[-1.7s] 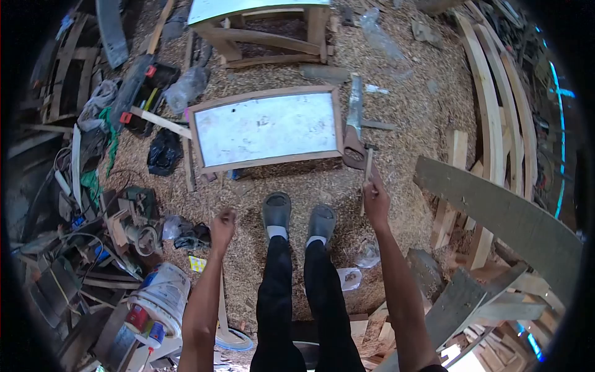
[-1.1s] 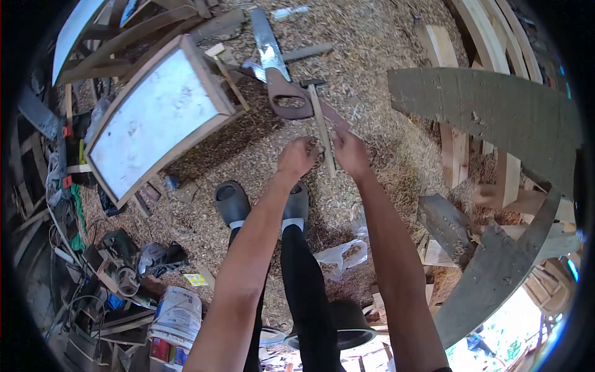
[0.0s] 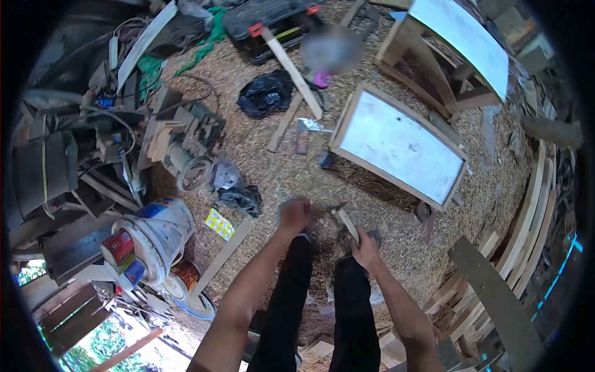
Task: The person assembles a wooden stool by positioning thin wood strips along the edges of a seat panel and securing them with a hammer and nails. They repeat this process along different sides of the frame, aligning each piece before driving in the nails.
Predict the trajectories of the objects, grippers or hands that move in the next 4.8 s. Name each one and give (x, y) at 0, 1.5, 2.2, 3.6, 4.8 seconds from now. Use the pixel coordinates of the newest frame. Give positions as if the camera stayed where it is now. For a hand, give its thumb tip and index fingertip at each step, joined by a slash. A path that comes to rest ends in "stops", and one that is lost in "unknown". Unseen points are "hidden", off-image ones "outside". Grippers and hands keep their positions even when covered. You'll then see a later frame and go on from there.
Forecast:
wooden-handled hammer: (354, 232) (275, 94) (362, 94) (455, 202) (453, 201)
left hand: (308, 207)/(308, 206) (260, 92)/(260, 88) (330, 58)/(334, 61) (468, 188)/(468, 183) (463, 178)/(460, 175)
right hand: (351, 239)/(354, 232) (264, 95)/(269, 92) (336, 80)/(346, 80) (461, 192)/(461, 190) (456, 190)/(457, 188)

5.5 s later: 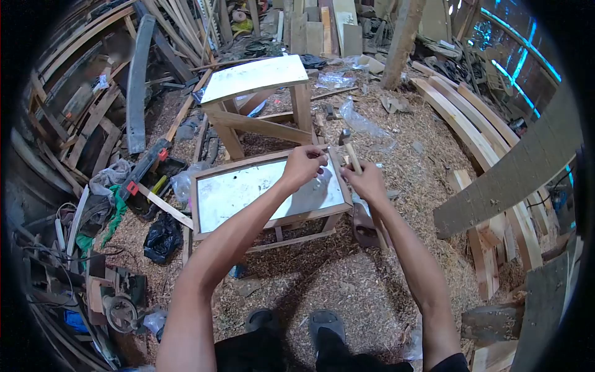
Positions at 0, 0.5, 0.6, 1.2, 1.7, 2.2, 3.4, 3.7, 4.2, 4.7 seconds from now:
wooden-handled hammer: (364, 186) (312, 162) (306, 161) (280, 172) (226, 182) (215, 191) (228, 199) stops
small metal nail: hidden hidden hidden hidden hidden (182, 188) (187, 197) (186, 198) (189, 199) (192, 198)
left hand: (326, 158)/(325, 161) (245, 162)/(246, 161) (232, 158)/(233, 157) (180, 149)/(183, 148) (176, 187)/(178, 184) (181, 192)/(182, 188) (185, 198)/(188, 198) (184, 198)/(187, 198) (187, 200)/(188, 199) (189, 201)/(191, 198)
right hand: (343, 172)/(348, 172) (289, 155)/(293, 158) (282, 153)/(286, 156) (249, 160)/(260, 164) (195, 178)/(205, 176) (185, 189)/(193, 189) (202, 198)/(208, 193) (201, 199)/(208, 194) (203, 189)/(208, 177) (204, 191)/(209, 179)

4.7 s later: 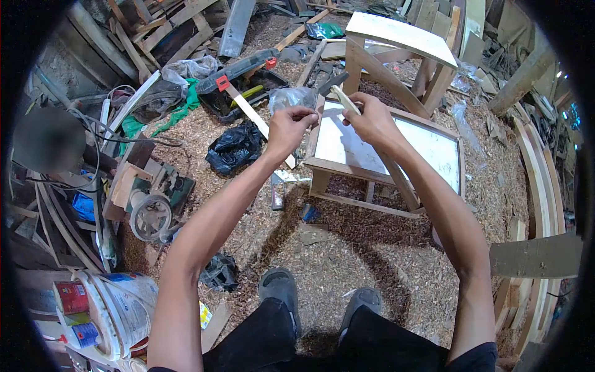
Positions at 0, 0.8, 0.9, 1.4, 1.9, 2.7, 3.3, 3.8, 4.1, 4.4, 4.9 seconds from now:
wooden-handled hammer: (369, 137) (362, 130) (363, 130) (360, 132) (359, 128) (360, 127) (360, 120) (360, 115) (360, 119) (359, 119) (359, 130)
right hand: (344, 114)/(349, 105) (353, 128)/(347, 116) (354, 128)/(347, 118) (352, 129)/(346, 119) (350, 131)/(340, 115) (352, 128)/(340, 110) (353, 125)/(347, 118) (353, 120)/(342, 107) (353, 124)/(344, 116) (357, 126)/(346, 114) (357, 131)/(350, 125)

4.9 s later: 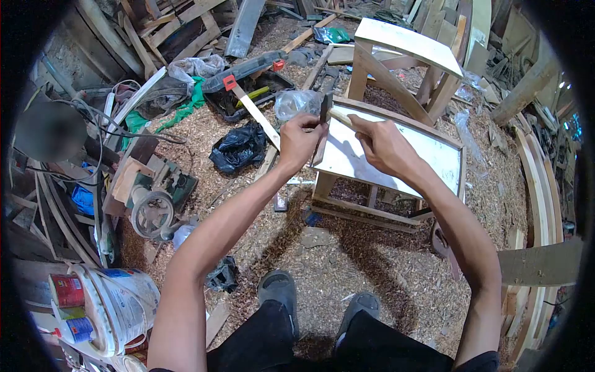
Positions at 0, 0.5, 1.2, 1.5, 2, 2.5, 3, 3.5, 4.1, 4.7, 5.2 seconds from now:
wooden-handled hammer: (366, 135) (370, 130) (369, 135) (369, 136) (367, 135) (367, 128) (366, 120) (370, 115) (367, 129) (365, 119) (368, 120)
right hand: (364, 136)/(358, 129) (366, 131)/(357, 116) (363, 135)/(359, 127) (364, 136)/(361, 133) (361, 135)/(359, 131) (362, 128)/(355, 121) (363, 123)/(352, 111) (365, 119)/(354, 106) (364, 131)/(348, 118) (359, 128)/(349, 117) (365, 123)/(354, 114)

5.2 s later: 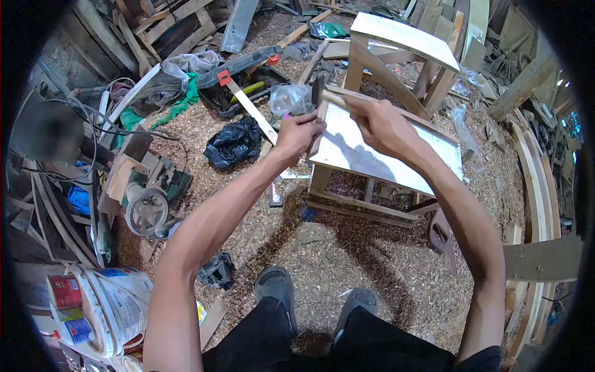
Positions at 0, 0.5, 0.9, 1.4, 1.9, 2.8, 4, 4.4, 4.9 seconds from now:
wooden-handled hammer: (363, 113) (365, 111) (364, 123) (364, 106) (366, 107) (364, 105) (363, 120) (372, 104) (367, 106)
right hand: (361, 116)/(350, 107) (359, 116)/(348, 107) (360, 125)/(343, 110) (359, 116)/(352, 110) (364, 109)/(357, 102) (361, 110)/(351, 101) (358, 120)/(347, 107) (368, 107)/(358, 103) (363, 109)/(351, 86)

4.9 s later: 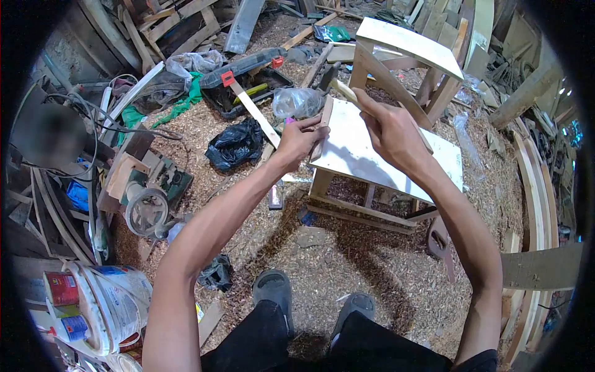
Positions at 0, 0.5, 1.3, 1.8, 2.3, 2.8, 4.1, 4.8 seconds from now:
wooden-handled hammer: (372, 113) (370, 140) (375, 119) (368, 136) (369, 117) (367, 134) (353, 124) (454, 141)
short thin wood strip: (323, 128) (321, 138) (322, 129) (320, 135) (322, 129) (321, 135) (322, 133) (376, 114)
left hand: (329, 129)/(322, 119) (326, 134)/(321, 120) (326, 136)/(321, 121) (327, 134)/(321, 121) (326, 136)/(321, 121) (327, 134)/(319, 120) (327, 135)/(316, 128) (403, 124)/(399, 105)
right hand: (369, 117)/(357, 93) (365, 139)/(350, 121) (369, 121)/(356, 100) (363, 137)/(351, 123) (365, 125)/(351, 102) (358, 136)/(351, 120) (328, 111)/(341, 108) (442, 119)/(444, 128)

